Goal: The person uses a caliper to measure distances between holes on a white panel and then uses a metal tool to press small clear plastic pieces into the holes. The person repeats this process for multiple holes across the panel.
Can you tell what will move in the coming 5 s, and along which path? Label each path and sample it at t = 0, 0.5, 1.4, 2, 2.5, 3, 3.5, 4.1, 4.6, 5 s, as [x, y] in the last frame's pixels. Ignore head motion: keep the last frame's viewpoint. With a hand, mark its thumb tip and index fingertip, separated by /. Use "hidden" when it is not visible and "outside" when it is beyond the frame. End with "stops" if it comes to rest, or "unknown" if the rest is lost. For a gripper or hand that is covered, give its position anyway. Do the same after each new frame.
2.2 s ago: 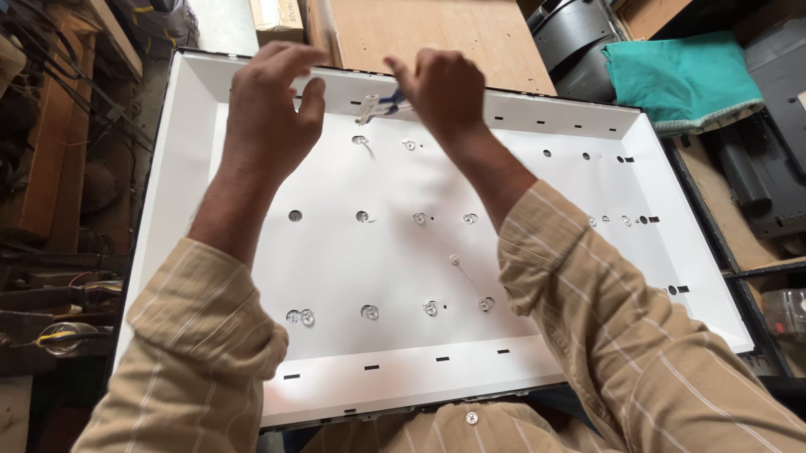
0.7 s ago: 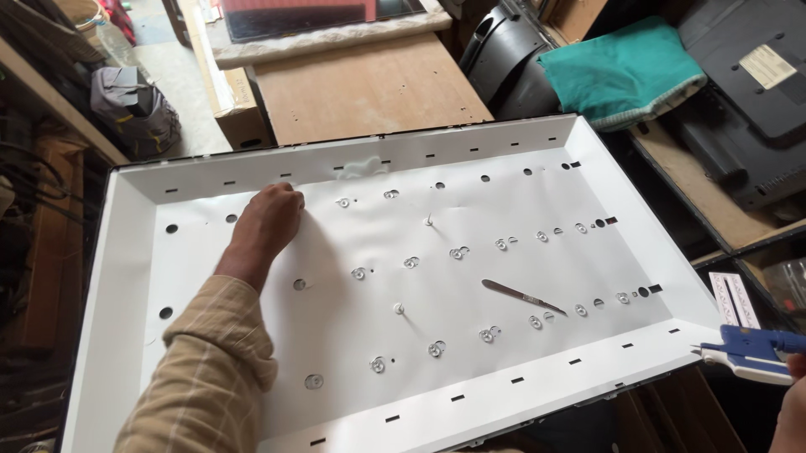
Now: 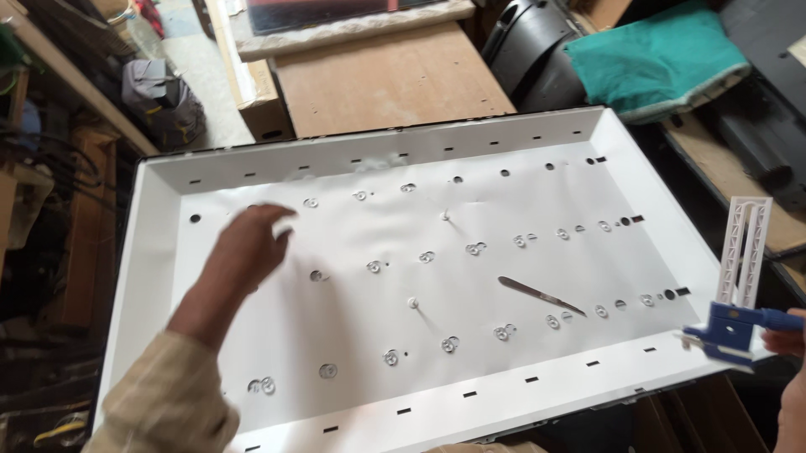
blue and white caliper tool: [730, 321] [551, 307] [393, 235] [554, 261] [556, 238] stops
metal scalpel: [540, 296] [540, 296] [540, 296] [540, 296] [545, 297] [419, 246] [378, 259] [360, 290] stops
left hand: [293, 238]/[298, 218] [339, 392]/[335, 351] [360, 408]/[344, 372] [366, 419]/[353, 368] [365, 380]/[326, 325] [366, 378]/[328, 316] [340, 395]/[323, 314] [342, 402]/[315, 315] [335, 408]/[307, 317] [335, 401]/[308, 315]
right hand: outside/[776, 336] [580, 279]/[568, 278] [385, 226]/[365, 217] [556, 253]/[548, 239] [570, 312]/[574, 304] [413, 272]/[409, 254] [343, 270]/[333, 267] [329, 294]/[306, 291] [321, 296]/[301, 292] [327, 294]/[304, 294]

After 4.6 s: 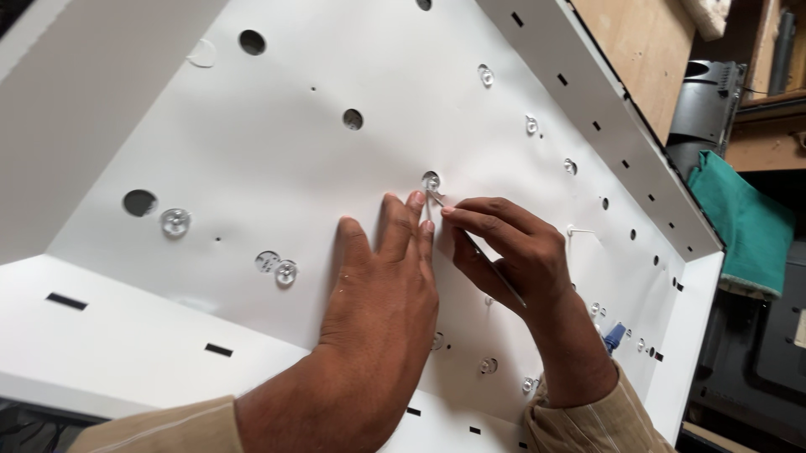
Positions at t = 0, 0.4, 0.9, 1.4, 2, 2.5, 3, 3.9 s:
metal scalpel: [487, 259] [486, 255] [510, 261] outside outside outside [614, 207] [528, 149]
left hand: [367, 360]/[413, 233] [372, 352]/[415, 231] [369, 336]/[414, 232] [418, 211]/[409, 228] [452, 224]/[486, 229] [451, 253]/[465, 215] [425, 248]/[449, 206] [404, 252]/[437, 205]
right hand: [450, 228]/[447, 209] [450, 230]/[442, 212] [468, 229]/[460, 212] [635, 342]/[652, 334] outside outside [515, 195]/[516, 184] [455, 168]/[463, 159]

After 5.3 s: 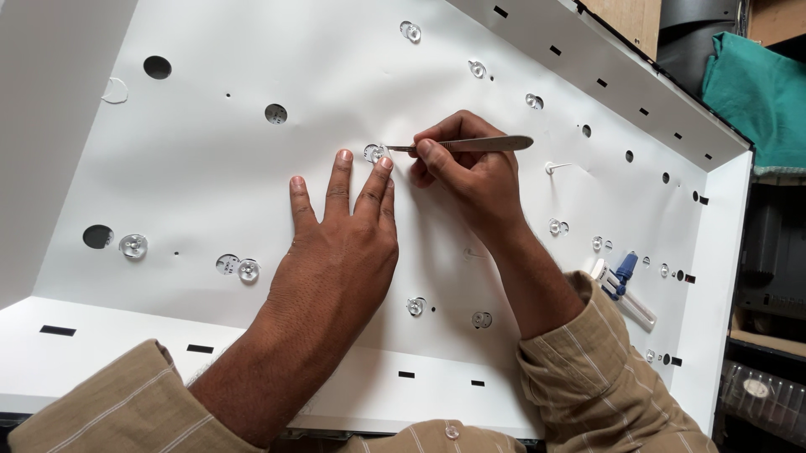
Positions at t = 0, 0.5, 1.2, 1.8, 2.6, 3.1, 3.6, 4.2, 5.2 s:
metal scalpel: [466, 145] [457, 159] [448, 186] [447, 203] [727, 396] [718, 398] [708, 368] [669, 353] [548, 325]
left hand: [362, 239]/[379, 185] [362, 231]/[385, 180] [366, 231]/[392, 178] [368, 229]/[394, 178] [400, 151]/[384, 141] [331, 82]/[302, 85] [74, 162]/[11, 70] [404, 223]/[379, 126] [426, 204]/[434, 165]
right hand: [422, 145]/[423, 144] [427, 154]/[425, 152] [435, 169]/[422, 169] [440, 186]/[424, 185] [740, 375]/[718, 354] [737, 372]/[721, 362] [707, 339]/[707, 336] [668, 357]/[637, 349] [632, 324]/[639, 309]

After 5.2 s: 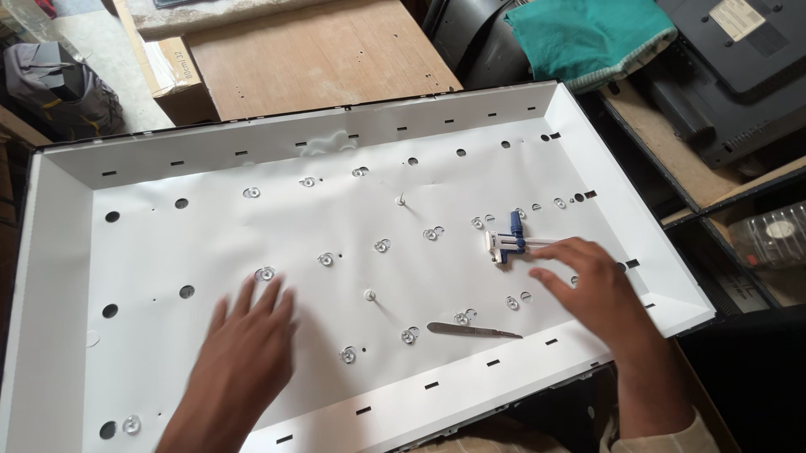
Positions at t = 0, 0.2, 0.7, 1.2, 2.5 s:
blue and white caliper tool: [514, 244] [514, 244] [514, 244] [519, 236] [437, 137]
left hand: [289, 320]/[288, 287] [371, 242]/[357, 209] [387, 201]/[372, 181] [380, 207]/[377, 178] [420, 169]/[418, 166]
right hand: [530, 281]/[531, 262] [552, 272]/[554, 257] [552, 259]/[553, 249] [529, 229]/[522, 216] [454, 138]/[428, 117]

